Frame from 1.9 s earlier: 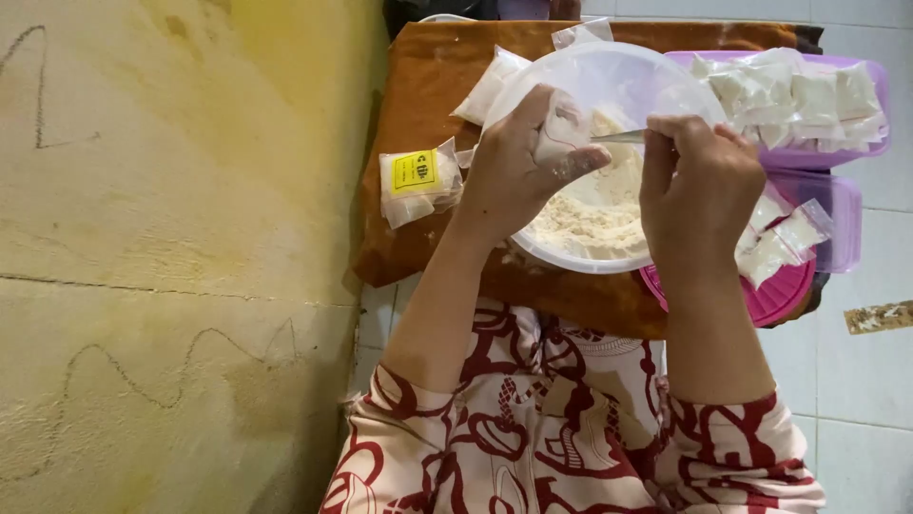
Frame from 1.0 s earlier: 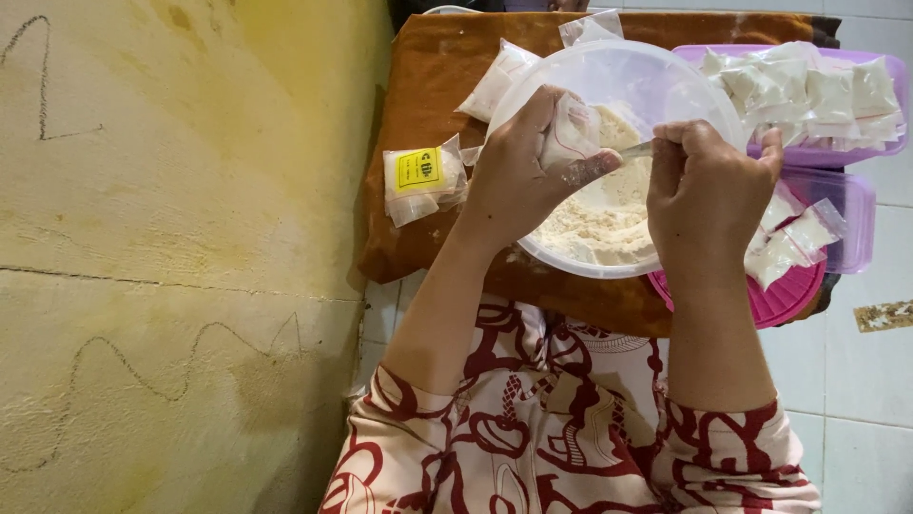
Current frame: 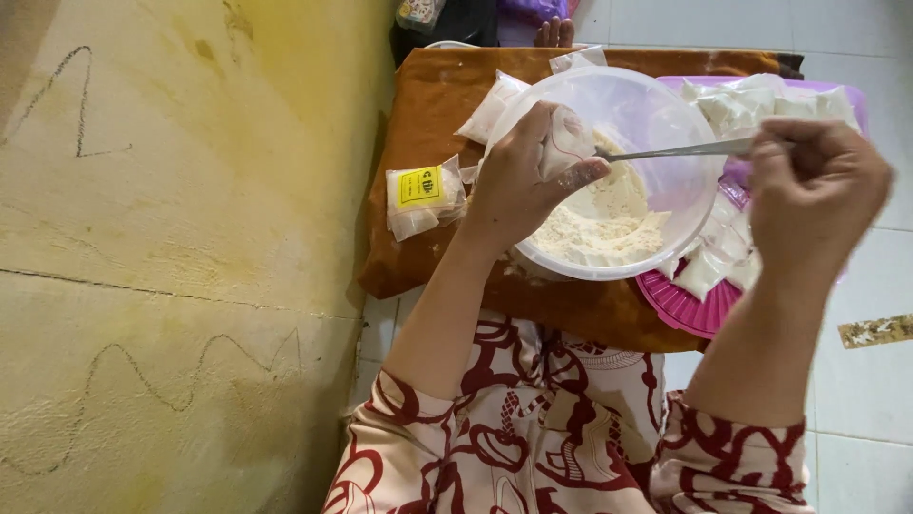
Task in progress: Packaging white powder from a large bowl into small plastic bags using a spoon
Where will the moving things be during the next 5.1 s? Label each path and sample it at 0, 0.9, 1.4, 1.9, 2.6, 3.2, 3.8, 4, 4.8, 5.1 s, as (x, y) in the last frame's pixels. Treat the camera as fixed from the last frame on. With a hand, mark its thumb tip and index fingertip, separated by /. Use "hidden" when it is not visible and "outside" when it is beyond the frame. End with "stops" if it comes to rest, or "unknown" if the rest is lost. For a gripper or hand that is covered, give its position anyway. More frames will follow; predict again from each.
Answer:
long metal spoon: (685, 150) (691, 154) (703, 133) (621, 159) (614, 162) (618, 159) (724, 121) (768, 109) (705, 146) (700, 129)
left hand: (605, 169)/(569, 122) (609, 171)/(567, 142) (594, 158)/(574, 127) (609, 173)/(567, 137) (603, 174)/(565, 135) (601, 173)/(565, 136) (598, 161)/(561, 128) (602, 170)/(563, 121) (597, 177)/(568, 138) (584, 159)/(568, 122)
right hand: (770, 139)/(772, 126) (805, 169)/(812, 177) (788, 113)/(789, 117) (653, 143)/(646, 144) (644, 151)/(641, 151) (650, 149)/(651, 142) (846, 110)/(852, 105) outside/(893, 92) (825, 165)/(829, 160) (792, 106)/(795, 109)

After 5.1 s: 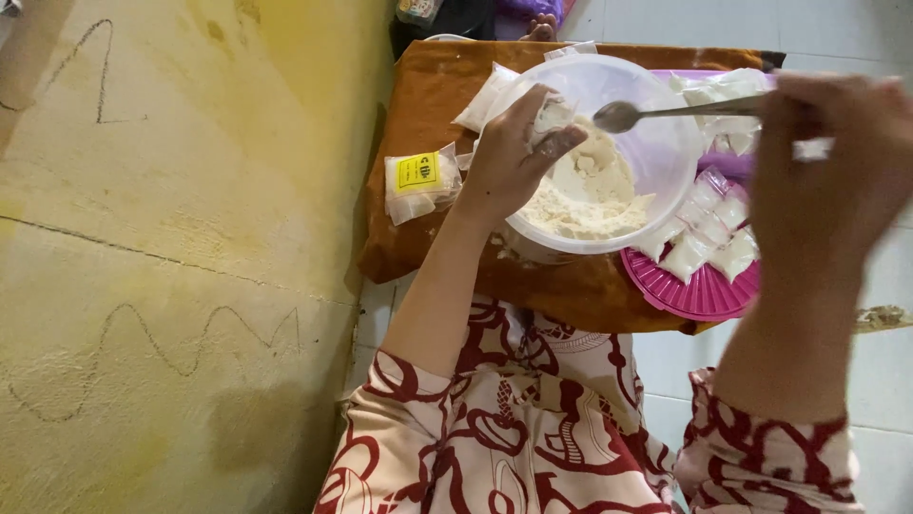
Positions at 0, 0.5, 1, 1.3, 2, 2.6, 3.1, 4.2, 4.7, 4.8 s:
long metal spoon: (692, 110) (608, 130) (605, 144) (607, 138) (608, 136) (619, 127) (706, 104) hidden (603, 167) (601, 169)
small clear zip bag of powder: (553, 120) (554, 121) (554, 124) (554, 122) (554, 123) (554, 121) (579, 132) stops
left hand: (583, 136)/(566, 104) (592, 145)/(563, 104) (594, 148)/(565, 105) (594, 147)/(563, 107) (595, 147)/(565, 106) (594, 144)/(564, 101) (607, 161)/(568, 109) (610, 158)/(566, 126) (607, 155)/(570, 116) (605, 153)/(569, 107)
right hand: (778, 87)/(780, 89) (645, 115)/(640, 120) (626, 133)/(627, 133) (627, 127)/(630, 127) (628, 128)/(630, 127) (660, 108)/(664, 105) (820, 84)/(823, 75) unknown

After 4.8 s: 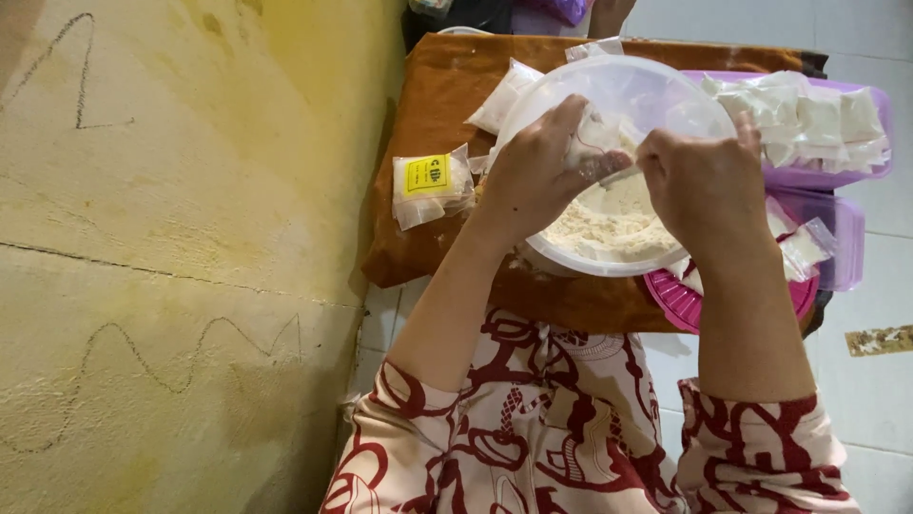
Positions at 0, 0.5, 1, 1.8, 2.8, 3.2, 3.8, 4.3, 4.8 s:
small clear zip bag of powder: (596, 141) (598, 150) (614, 153) (607, 158) (607, 157) (607, 158) (609, 163) (608, 167) (604, 174)
left hand: (625, 166)/(587, 114) (610, 173)/(594, 113) (598, 143)/(598, 134) (593, 131)/(592, 137) (592, 134)/(589, 141) (594, 136)/(590, 145) (599, 150)/(602, 143) (597, 168)/(595, 129) (593, 174)/(593, 130)
right hand: (647, 145)/(649, 147) (612, 159)/(621, 156) (651, 141)/(648, 142) (637, 147)/(632, 156) (634, 156)/(639, 142) (624, 160)/(630, 136) (628, 161)/(636, 135) (620, 174)/(641, 142) (615, 172)/(630, 152)

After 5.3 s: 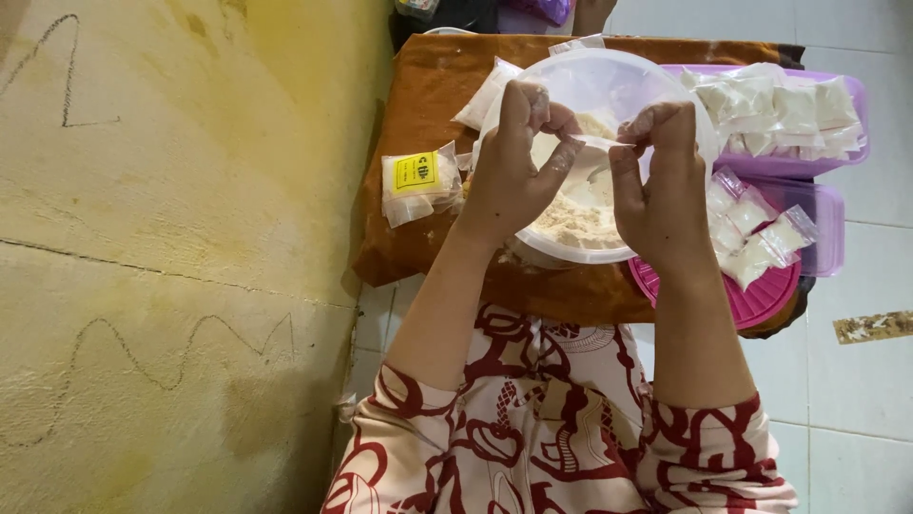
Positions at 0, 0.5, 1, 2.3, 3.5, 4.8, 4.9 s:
left hand: (574, 145)/(547, 111) (569, 135)/(541, 119) (575, 152)/(551, 122) (579, 158)/(554, 134) (577, 167)/(557, 135) (575, 152)/(541, 135) (575, 151)/(541, 134)
right hand: (620, 150)/(633, 131) (618, 151)/(636, 131) (617, 156)/(636, 133) (613, 154)/(635, 130) (604, 161)/(633, 126) (635, 150)/(671, 133) (636, 149)/(668, 128)

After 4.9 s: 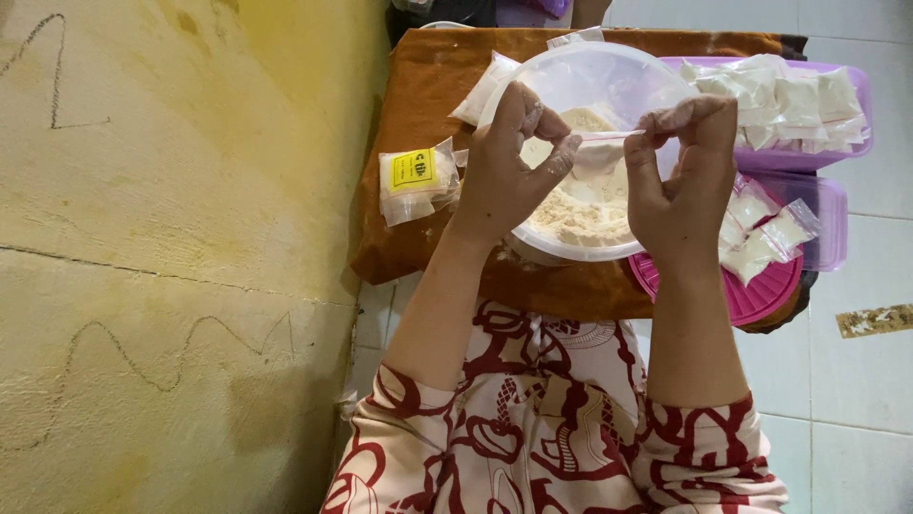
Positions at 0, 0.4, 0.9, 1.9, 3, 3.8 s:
small clear zip bag of powder: (599, 154) (609, 151) (592, 159) (723, 298) (737, 291) (737, 291)
left hand: (574, 145)/(539, 129) (582, 153)/(537, 127) (578, 148)/(550, 125) (585, 157)/(556, 130) (568, 147)/(548, 130) (438, 234)/(411, 218)
right hand: (636, 143)/(668, 121) (615, 148)/(623, 136) (607, 148)/(618, 142) (753, 289)/(759, 292) (597, 164)/(632, 122) (611, 170)/(615, 144)

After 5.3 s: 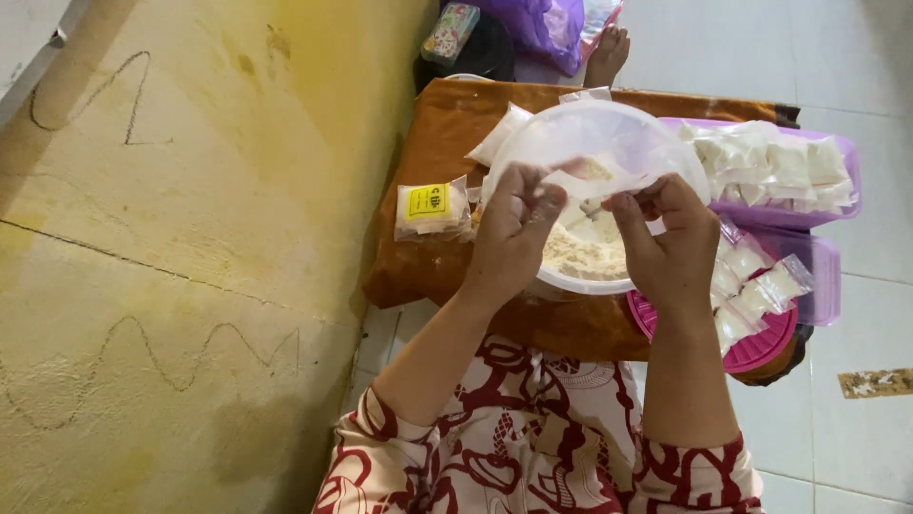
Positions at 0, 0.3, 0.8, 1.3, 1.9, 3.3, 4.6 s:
small clear empty zip bag: (591, 186) (596, 183) (592, 206) (588, 205) (577, 212) (585, 204) (574, 201)
left hand: (560, 194)/(546, 188) (589, 197)/(588, 158) (575, 192)/(575, 184) (569, 189)/(571, 190) (570, 188)/(570, 190) (597, 224)/(582, 174) (606, 219)/(562, 190)
right hand: (615, 194)/(618, 202) (617, 192)/(622, 191) (621, 193)/(624, 192) (618, 195)/(626, 174) (595, 206)/(588, 197) (607, 213)/(590, 213) (623, 204)/(615, 192)

